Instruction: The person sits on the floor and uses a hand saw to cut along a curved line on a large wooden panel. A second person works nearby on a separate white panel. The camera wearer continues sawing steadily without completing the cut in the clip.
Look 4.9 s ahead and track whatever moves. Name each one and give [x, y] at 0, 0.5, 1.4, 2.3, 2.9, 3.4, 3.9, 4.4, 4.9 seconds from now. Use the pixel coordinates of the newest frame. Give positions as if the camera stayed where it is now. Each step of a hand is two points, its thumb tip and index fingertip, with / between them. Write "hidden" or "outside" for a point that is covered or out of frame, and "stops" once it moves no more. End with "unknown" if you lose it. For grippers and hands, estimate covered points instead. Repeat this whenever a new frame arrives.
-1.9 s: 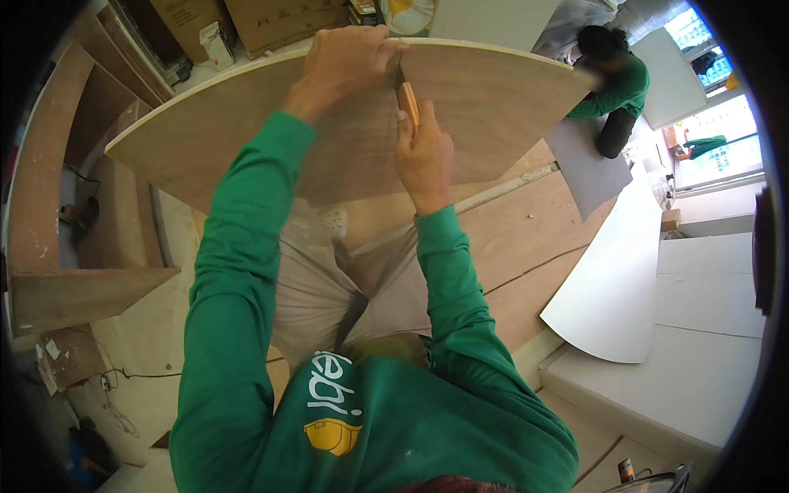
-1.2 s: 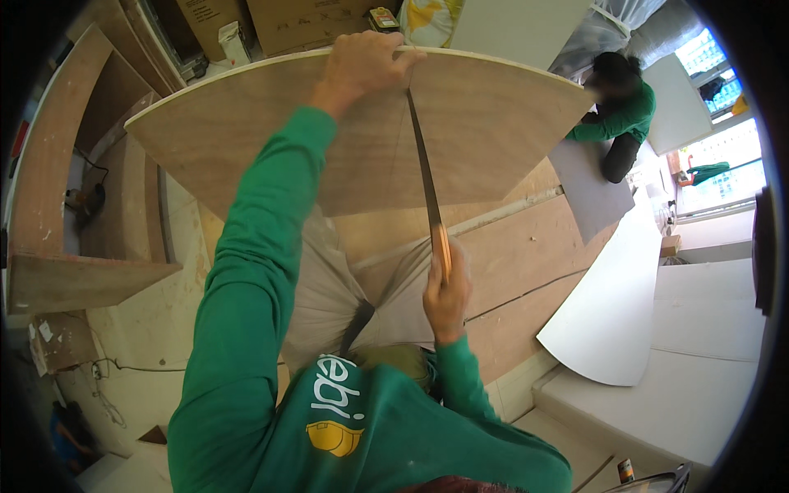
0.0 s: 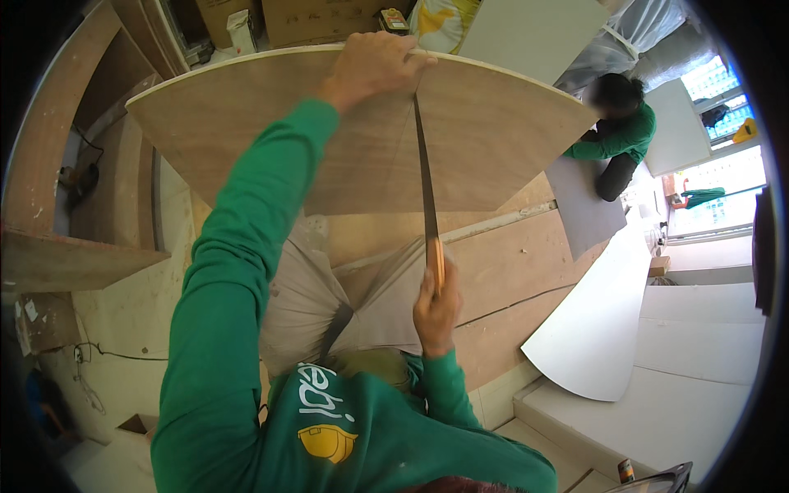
hand saw with orange handle: [432, 224] [426, 171] [425, 103] [432, 227] [431, 227] [427, 181] [426, 117] [428, 99] [426, 133]
right hand: [425, 264]/[439, 245] [421, 215]/[438, 196] [419, 132]/[427, 132] [427, 263]/[440, 242] [426, 264]/[438, 245] [427, 222]/[435, 207] [422, 150]/[437, 138] [421, 129]/[430, 123] [420, 175]/[430, 163]

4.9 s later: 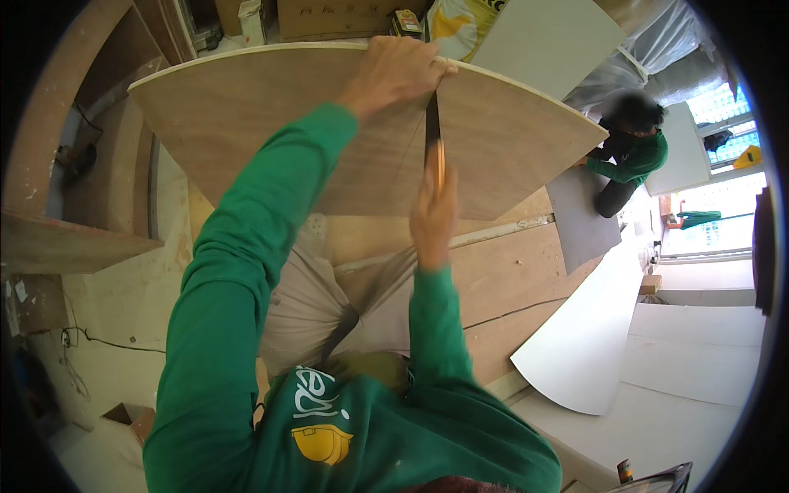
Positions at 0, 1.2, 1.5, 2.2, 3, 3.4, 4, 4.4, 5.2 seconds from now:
hand saw with orange handle: [435, 141] [432, 148] [429, 186] [432, 235] [431, 152] [431, 242] [428, 224] [434, 122] [432, 219]
right hand: [427, 182]/[437, 171] [426, 192]/[434, 179] [427, 227]/[435, 212] [425, 272]/[438, 251] [426, 194]/[434, 182] [427, 279]/[438, 259] [427, 259]/[435, 239] [427, 154]/[438, 147] [427, 254]/[440, 234]

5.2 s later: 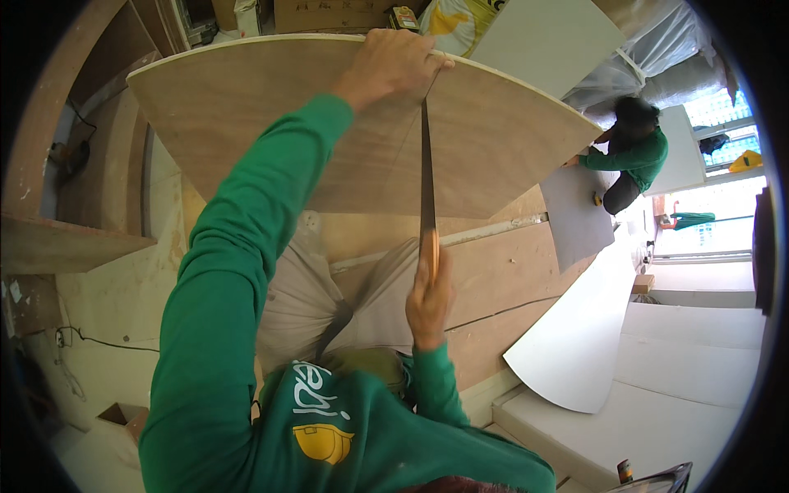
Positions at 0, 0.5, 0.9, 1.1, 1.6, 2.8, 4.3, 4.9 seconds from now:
hand saw with orange handle: [429, 217] [432, 152] [437, 117] [431, 107] [429, 206] [427, 198] [444, 115] [437, 126]
right hand: [424, 252]/[437, 232] [425, 189]/[442, 173] [423, 154]/[434, 146] [423, 138]/[434, 128] [426, 249]/[435, 233] [423, 245]/[434, 230] [429, 163]/[440, 155] [428, 165]/[439, 154]

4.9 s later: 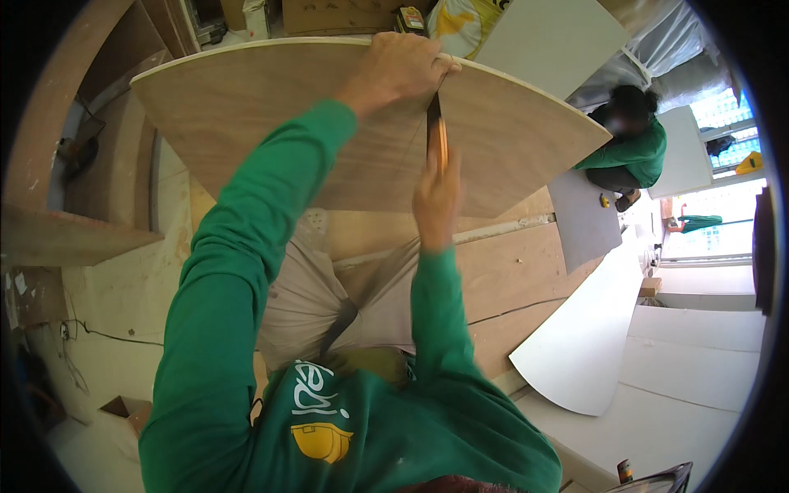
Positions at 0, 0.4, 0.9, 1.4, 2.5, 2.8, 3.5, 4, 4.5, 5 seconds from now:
hand saw with orange handle: [438, 123] [436, 236] [431, 195] [433, 125] [435, 111] [428, 227] [434, 241] [429, 223] [426, 162] [432, 117]
right hand: [429, 162]/[441, 151] [430, 281]/[439, 265] [424, 243]/[441, 225] [430, 156]/[440, 148] [421, 138]/[432, 132] [422, 277]/[432, 263] [426, 284]/[437, 266] [424, 272]/[436, 255] [420, 206]/[435, 192] [422, 146]/[434, 141]

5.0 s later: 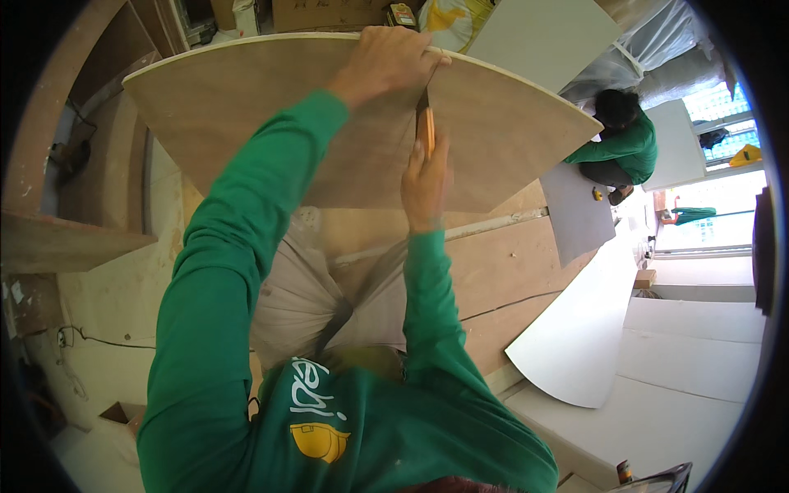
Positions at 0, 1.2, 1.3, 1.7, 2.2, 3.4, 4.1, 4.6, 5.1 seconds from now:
hand saw with orange handle: [425, 113] [427, 107] [423, 155] [426, 115] [425, 202] [427, 224] [425, 150] [422, 159] [425, 111]
right hand: [416, 142]/[428, 137] [418, 138]/[431, 128] [419, 195]/[429, 181] [416, 146]/[433, 134] [422, 253]/[428, 240] [426, 274]/[434, 259] [419, 190]/[429, 181] [419, 191]/[431, 175] [418, 134]/[435, 119]

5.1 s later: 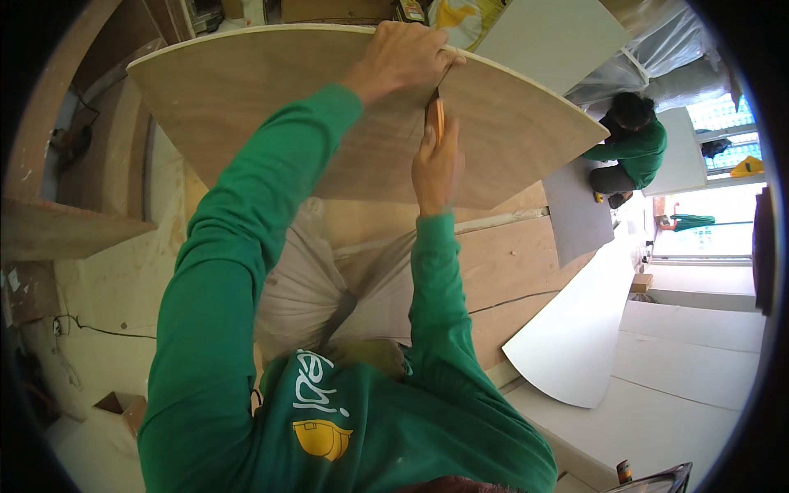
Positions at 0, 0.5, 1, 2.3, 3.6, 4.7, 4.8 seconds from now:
hand saw with orange handle: [435, 105] [433, 113] [433, 183] [434, 128] [433, 108] [430, 159] [434, 106]
right hand: [427, 128]/[445, 114] [424, 138]/[435, 134] [428, 222]/[439, 206] [426, 154]/[436, 148] [423, 131]/[433, 128] [422, 192]/[436, 180] [423, 134]/[440, 126]

